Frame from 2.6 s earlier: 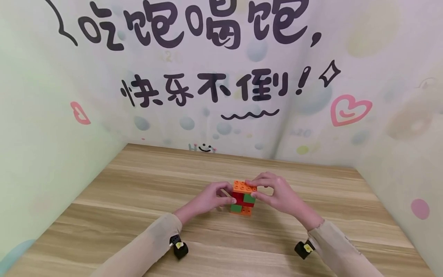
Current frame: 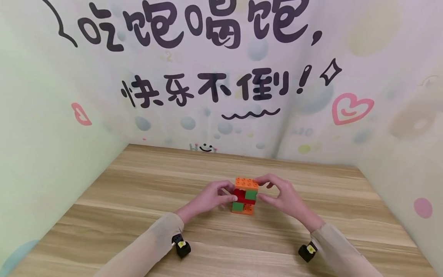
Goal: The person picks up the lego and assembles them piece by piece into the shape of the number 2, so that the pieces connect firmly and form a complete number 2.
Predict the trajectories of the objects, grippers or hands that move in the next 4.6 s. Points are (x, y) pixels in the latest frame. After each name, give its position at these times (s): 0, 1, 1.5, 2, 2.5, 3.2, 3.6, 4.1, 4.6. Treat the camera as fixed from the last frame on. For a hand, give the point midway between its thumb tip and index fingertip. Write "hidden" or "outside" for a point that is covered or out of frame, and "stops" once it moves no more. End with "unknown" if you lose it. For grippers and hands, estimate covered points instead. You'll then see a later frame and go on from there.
flat orange lego brick: (246, 184) (247, 172) (247, 171) (247, 173) (245, 177) (245, 184) (245, 187) stops
green, red and orange lego assembly: (244, 200) (245, 191) (245, 190) (244, 191) (243, 195) (243, 201) (244, 204) stops
left hand: (237, 195) (238, 186) (236, 194) (235, 196) (234, 201) (235, 206) (236, 208) stops
right hand: (254, 188) (252, 182) (253, 182) (253, 183) (252, 189) (252, 196) stops

